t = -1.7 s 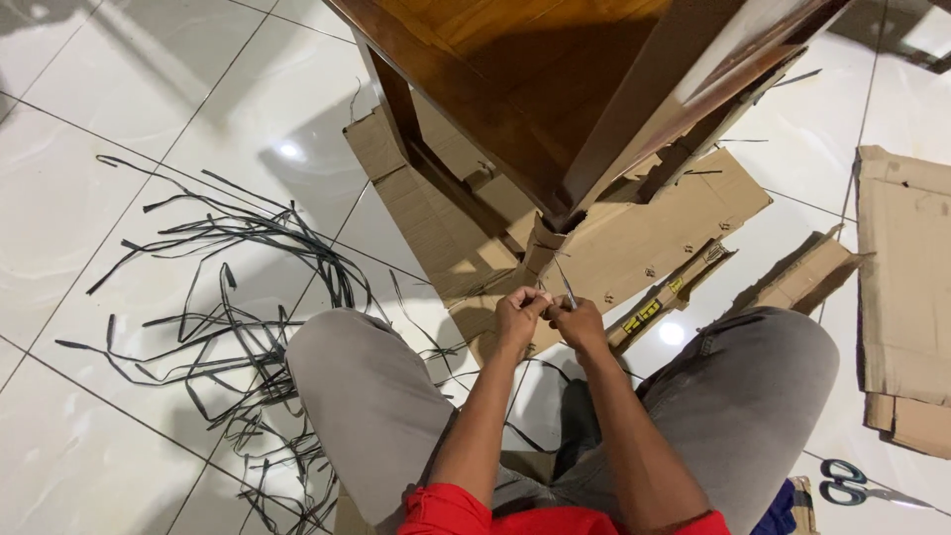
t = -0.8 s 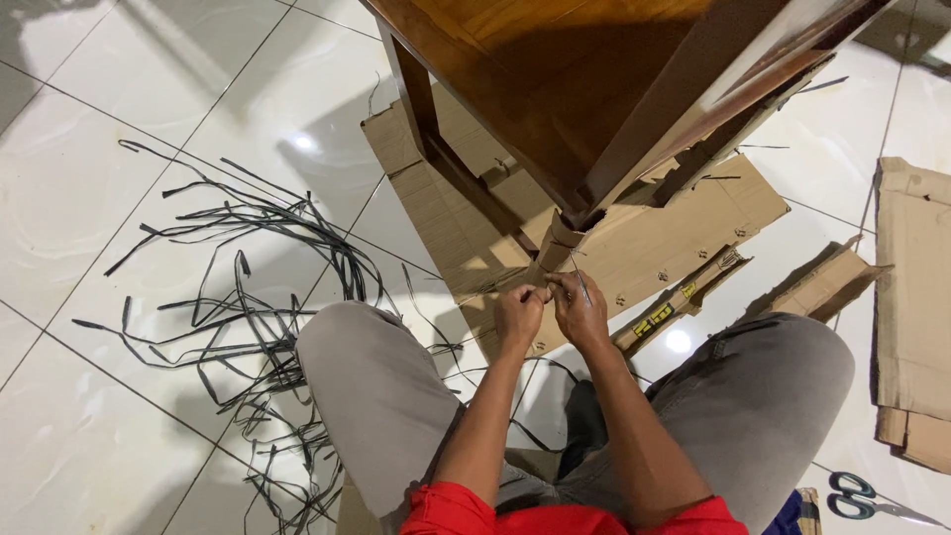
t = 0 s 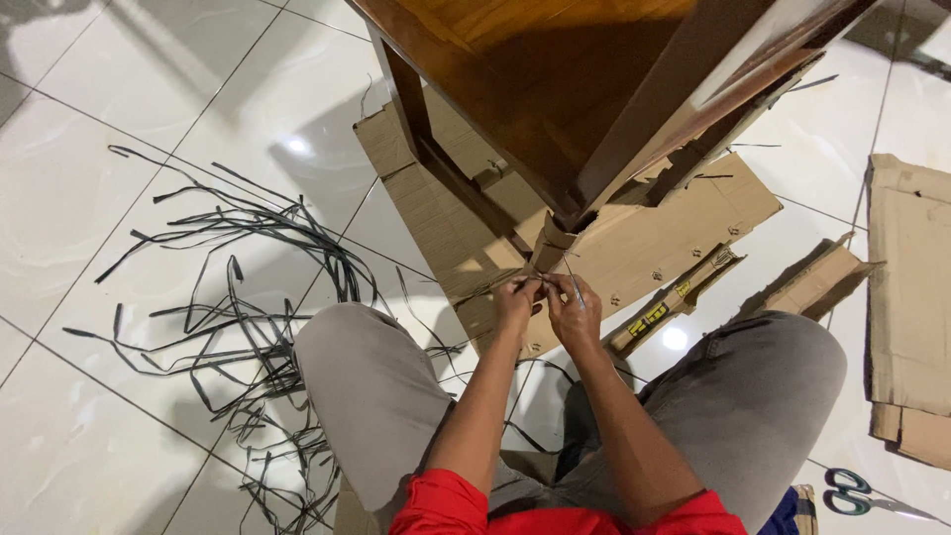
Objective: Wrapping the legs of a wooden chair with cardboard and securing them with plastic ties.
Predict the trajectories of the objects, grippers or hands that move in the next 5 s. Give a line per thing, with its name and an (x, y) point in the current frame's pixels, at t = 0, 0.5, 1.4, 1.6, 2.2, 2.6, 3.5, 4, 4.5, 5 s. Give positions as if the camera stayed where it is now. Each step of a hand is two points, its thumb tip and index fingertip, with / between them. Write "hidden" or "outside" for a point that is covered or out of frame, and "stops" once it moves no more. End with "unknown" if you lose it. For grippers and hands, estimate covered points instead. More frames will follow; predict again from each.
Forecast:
black plastic tie: hidden hidden hidden hidden hidden hidden (472, 340) (448, 353) (445, 361) (442, 344)
left hand: (535, 282)/(535, 283) (539, 278)/(534, 282) (536, 289)/(536, 281) (534, 288)/(536, 281) (527, 276)/(527, 279) (526, 275)/(529, 270) (461, 303)/(463, 296) (437, 344)/(438, 331) (436, 354)/(427, 327) (418, 326)/(426, 323)
right hand: (547, 286)/(546, 282) (547, 284)/(552, 282) (546, 288)/(546, 283) (544, 288)/(545, 284) (550, 290)/(553, 289) (554, 306)/(555, 309) (492, 352)/(487, 346) (456, 380)/(455, 371) (454, 372)/(453, 368) (460, 354)/(461, 351)

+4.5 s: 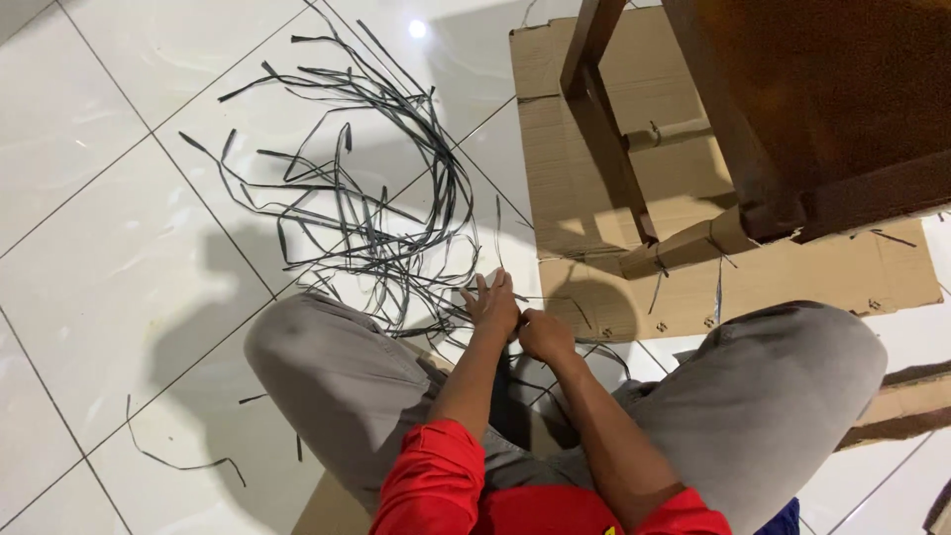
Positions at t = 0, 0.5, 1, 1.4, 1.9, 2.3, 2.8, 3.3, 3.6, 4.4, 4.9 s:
black plastic tie: (520, 314) (522, 297) (524, 294) (533, 294) (553, 295) (553, 295) (531, 293) (603, 309) (695, 301) (640, 246) (628, 258)
left hand: (510, 302)/(510, 273) (504, 270)/(511, 269) (504, 302)/(503, 290) (515, 296)/(514, 299) (550, 310)/(553, 312) (548, 297)/(542, 280) (482, 260)/(471, 253) (514, 245)/(489, 231) (599, 257)/(597, 237) (617, 254)/(618, 230) (616, 260)/(619, 252)
right hand: (526, 328)/(523, 323) (538, 313)/(538, 310) (537, 311)/(537, 308) (547, 307)/(546, 305) (560, 289)/(556, 292) (557, 305)/(559, 300) (560, 313)/(559, 311) (632, 310)/(627, 309) (704, 277)/(709, 295) (668, 259)/(666, 258) (653, 280)/(653, 247)

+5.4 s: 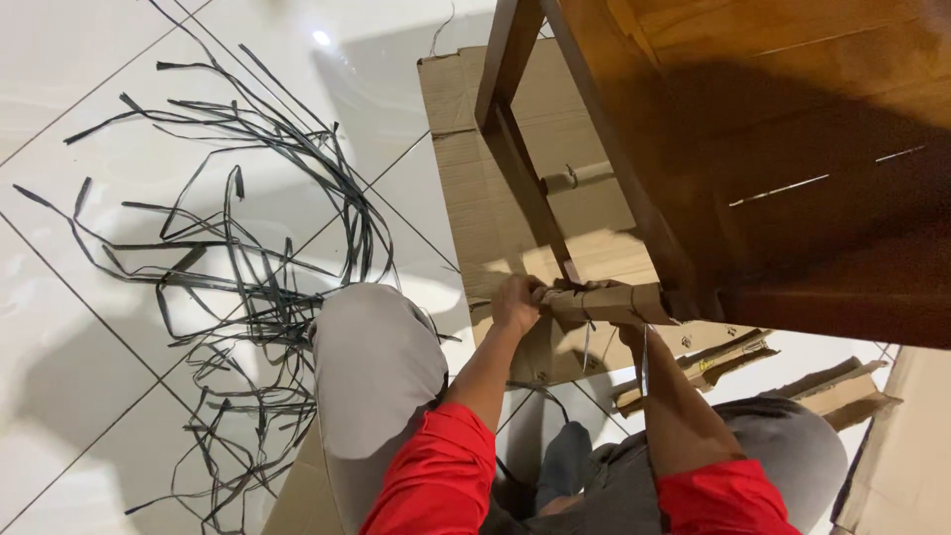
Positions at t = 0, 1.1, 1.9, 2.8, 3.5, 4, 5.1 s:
black plastic tie: (547, 297) (573, 329) (571, 336) (570, 321) stops
left hand: (542, 290)/(541, 291) (572, 316)/(573, 313) (568, 328)/(566, 325) (555, 327)/(559, 326) (563, 321)/(564, 328) (565, 312)/(567, 323) (559, 320)/(573, 310)
right hand: (604, 302)/(600, 291) (580, 340)/(580, 333) (574, 352)/(570, 350) (581, 326)/(590, 318) (577, 331)/(574, 332) (576, 329)/(571, 332) (575, 328)/(569, 323)

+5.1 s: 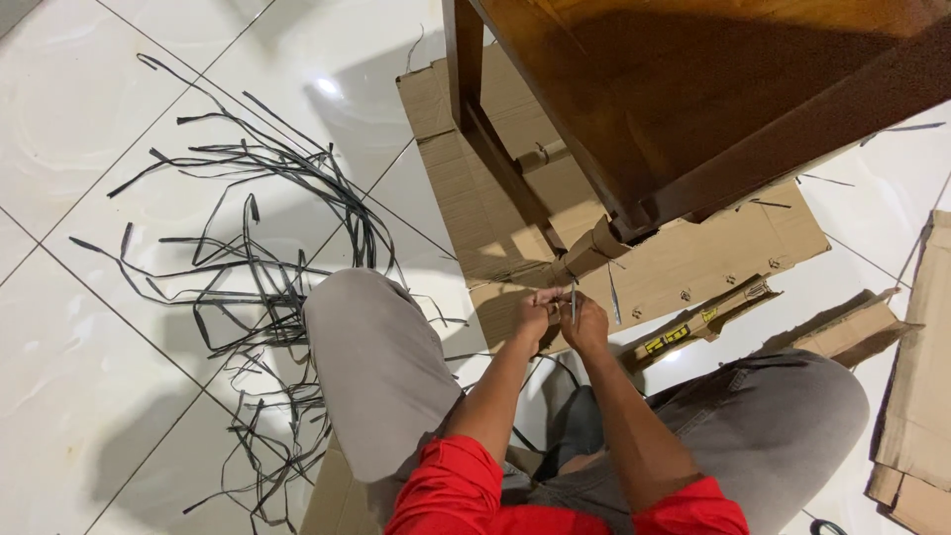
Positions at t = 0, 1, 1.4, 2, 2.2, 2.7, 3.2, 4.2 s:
left hand: (549, 300)/(561, 288) (522, 280)/(513, 290) (529, 276)/(520, 291) (564, 304)/(564, 301) (563, 304)/(562, 300) (552, 308)/(555, 307) (555, 295)/(551, 299) (545, 276)/(540, 279)
right hand: (565, 304)/(560, 301) (580, 294)/(585, 298) (585, 295)/(591, 302) (567, 320)/(562, 321) (570, 312)/(568, 308) (564, 293)/(569, 297) stops

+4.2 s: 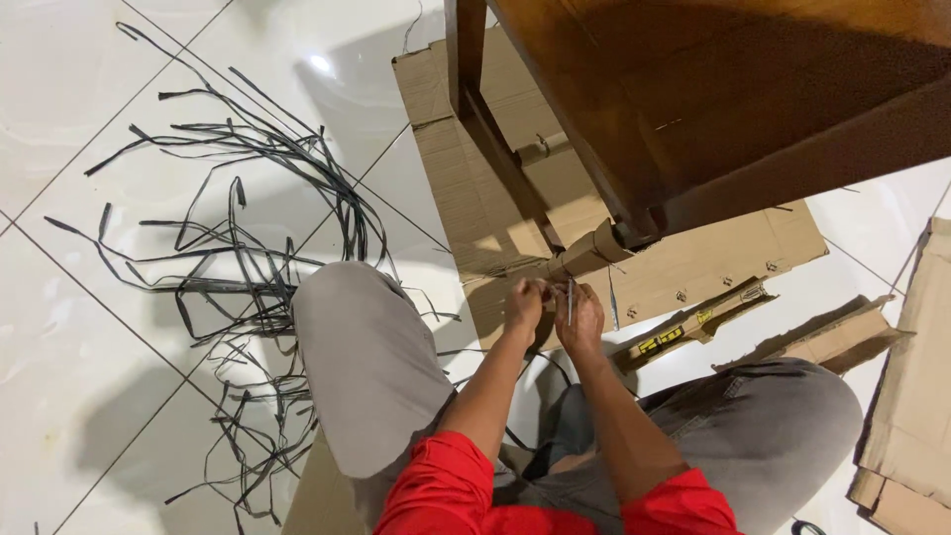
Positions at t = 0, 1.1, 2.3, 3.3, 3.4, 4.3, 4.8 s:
black plastic tie: (548, 290) (557, 289) (553, 288) (546, 281) (546, 280) (538, 270) (559, 288)
left hand: (540, 275)/(535, 277) (545, 279)/(542, 284) (550, 289)/(551, 286) (526, 262)/(534, 274) (527, 259)/(533, 269) (525, 249)/(527, 252) (518, 174)/(521, 166)
right hand: (557, 291)/(561, 293) (557, 288)/(568, 288) (558, 290)/(563, 289) (563, 295)/(566, 297) (561, 296)/(565, 300) (545, 299)/(548, 303) (704, 241)/(746, 211)

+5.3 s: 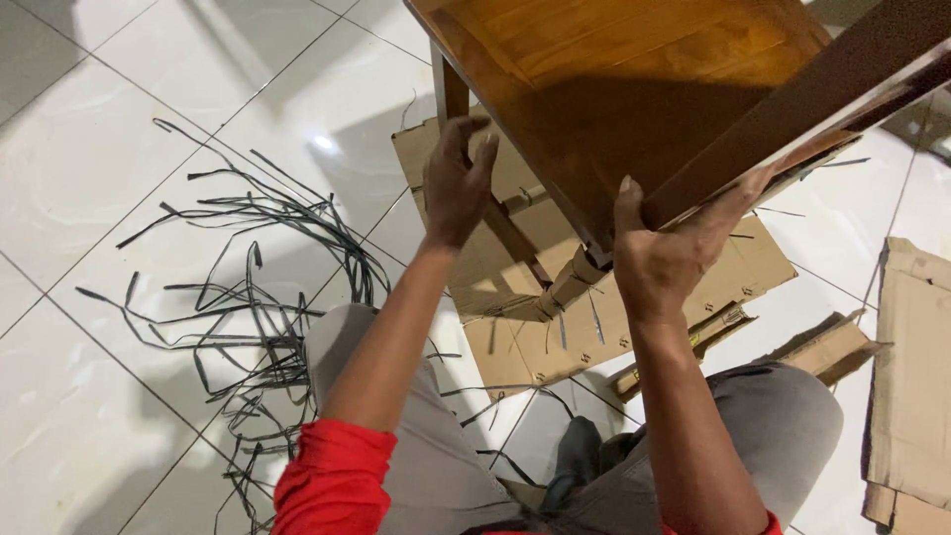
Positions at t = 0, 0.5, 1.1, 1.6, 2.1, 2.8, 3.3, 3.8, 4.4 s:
wooden chair: (624, 97) (624, 80) (643, 80) (636, 66) (657, 56) (650, 59) (618, 91) (602, 92) (602, 92)
flat cardboard sheet with printed symbols: (565, 250) (565, 250) (565, 250) (567, 235) (591, 226) (595, 236) (584, 251) (571, 250) (571, 250)
left hand: (497, 140)/(486, 120) (497, 53)/(440, 8) (454, 2)/outside (433, 23)/(409, 12) (455, 114)/(425, 109) (445, 149)/(442, 125) (460, 208)/(445, 180) (465, 264)/(455, 271) (549, 305)/(547, 302)
right hand: (632, 185)/(750, 157) (630, 189)/(741, 148) (639, 190)/(717, 151) (728, 169)/(766, 141) (816, 139)/(845, 132) (798, 198)/(848, 171) (803, 166)/(837, 136) (708, 237)/(722, 218) (643, 375)/(651, 374)

